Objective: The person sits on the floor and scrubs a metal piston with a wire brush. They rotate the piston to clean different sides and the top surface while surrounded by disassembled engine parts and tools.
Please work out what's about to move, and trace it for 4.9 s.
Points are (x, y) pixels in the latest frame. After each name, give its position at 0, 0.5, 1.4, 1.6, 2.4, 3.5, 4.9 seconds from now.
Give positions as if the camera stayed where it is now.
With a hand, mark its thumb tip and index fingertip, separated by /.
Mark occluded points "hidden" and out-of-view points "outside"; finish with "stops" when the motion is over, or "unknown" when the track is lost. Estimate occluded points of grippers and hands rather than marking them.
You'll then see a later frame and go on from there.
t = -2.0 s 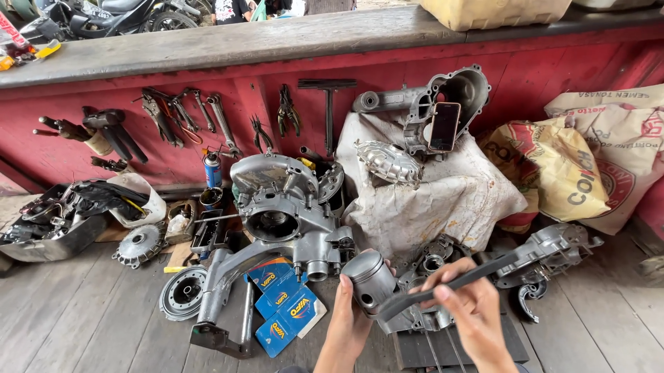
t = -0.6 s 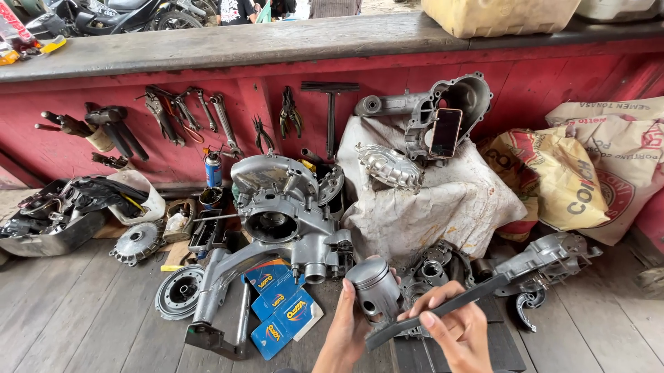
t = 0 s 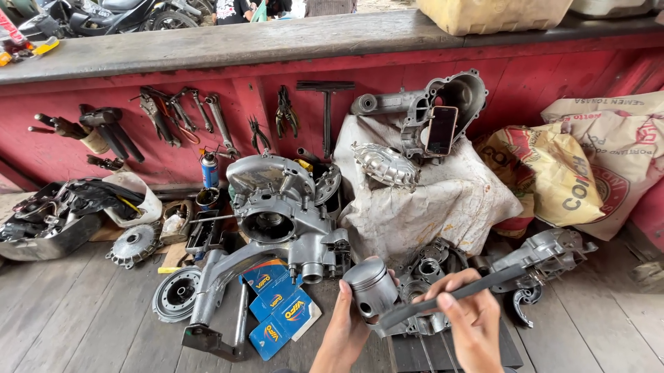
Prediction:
silver metal piston: (372, 288) (372, 288) (371, 289) (373, 291) (376, 293) (372, 303) (374, 301)
black-handled wire brush: (451, 295) (432, 311) (439, 306) (435, 305) (431, 306) (443, 301) (446, 303)
left hand: (341, 280)/(375, 260) (341, 280)/(374, 260) (344, 288)/(371, 261) (351, 288)/(374, 263) (353, 291)/(378, 265) (353, 305)/(379, 272) (355, 306)/(379, 273)
right hand: (441, 297)/(445, 294) (418, 313)/(426, 308) (424, 307)/(431, 305) (423, 307)/(430, 304) (425, 305)/(427, 301) (438, 300)/(438, 298) (438, 305)/(440, 301)

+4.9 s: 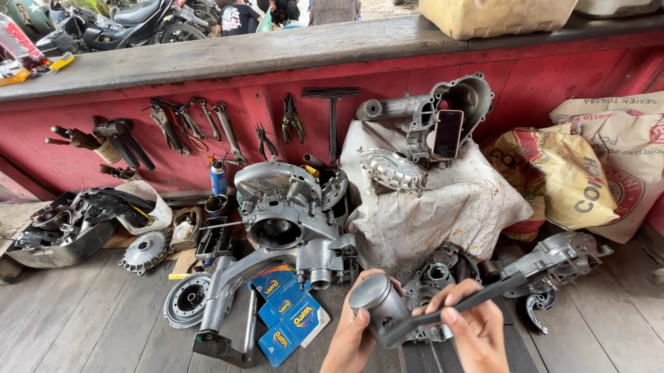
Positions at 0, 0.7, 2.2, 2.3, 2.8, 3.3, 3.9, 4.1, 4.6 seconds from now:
black-handled wire brush: (454, 309) (442, 319) (438, 318) (451, 310) (459, 304) (444, 316) (460, 305) (437, 323) (443, 318)
right hand: (446, 311)/(448, 306) (432, 322)/(433, 317) (425, 320)/(429, 319) (442, 311)/(444, 309) (450, 305)/(451, 304) (432, 319)/(433, 316) (449, 304)/(451, 305) (423, 325)/(426, 322) (428, 323)/(432, 320)

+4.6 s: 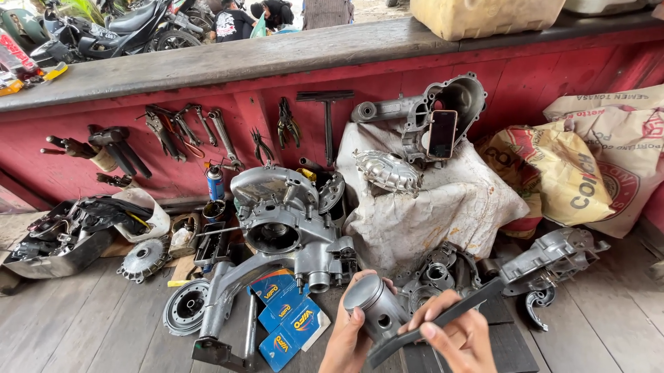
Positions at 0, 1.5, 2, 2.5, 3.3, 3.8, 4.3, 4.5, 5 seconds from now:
black-handled wire brush: (439, 320) (445, 315) (437, 322) (449, 312) (447, 310) (454, 303) (461, 299) (442, 313) (451, 308)
right hand: (424, 325)/(428, 322) (434, 317)/(436, 315) (423, 326)/(428, 324) (438, 316)/(440, 311) (438, 313)/(439, 309) (446, 302)/(447, 300) (453, 300)/(453, 295) (433, 316)/(437, 313) (438, 313)/(440, 309)

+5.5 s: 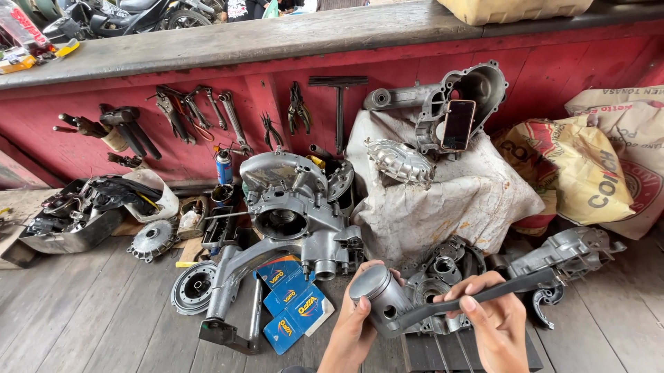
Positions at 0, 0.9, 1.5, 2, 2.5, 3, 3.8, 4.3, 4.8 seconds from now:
silver metal piston: (381, 297) (380, 298) (379, 295) (378, 290) (378, 285) (371, 290) (374, 283) stops
black-handled wire brush: (473, 298) (474, 299) (473, 301) (460, 324) (431, 312) (429, 308) (423, 317) (423, 316) (423, 311)
left hand: (364, 302)/(385, 268) (363, 301)/(384, 270) (359, 296)/(381, 265) (346, 276)/(378, 259) (346, 270)/(385, 259) (349, 275)/(375, 261) (360, 283)/(365, 252) stops
right hand: (464, 297)/(466, 295) (467, 299)/(469, 295) (462, 302)/(457, 296) (465, 337)/(452, 310) (448, 315)/(418, 288) (435, 300)/(421, 288) (411, 319)/(416, 320) (413, 317)/(416, 320) (415, 315)/(418, 323)

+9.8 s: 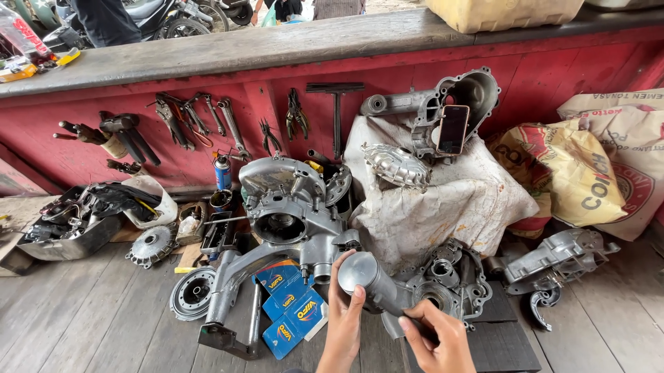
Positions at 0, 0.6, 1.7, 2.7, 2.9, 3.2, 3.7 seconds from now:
right hand: (402, 320)/(408, 329) (406, 318)/(410, 325) (406, 316)/(411, 322) (412, 311)/(415, 317) (398, 323)/(405, 329) (401, 320)/(409, 327) (405, 317)/(408, 322)

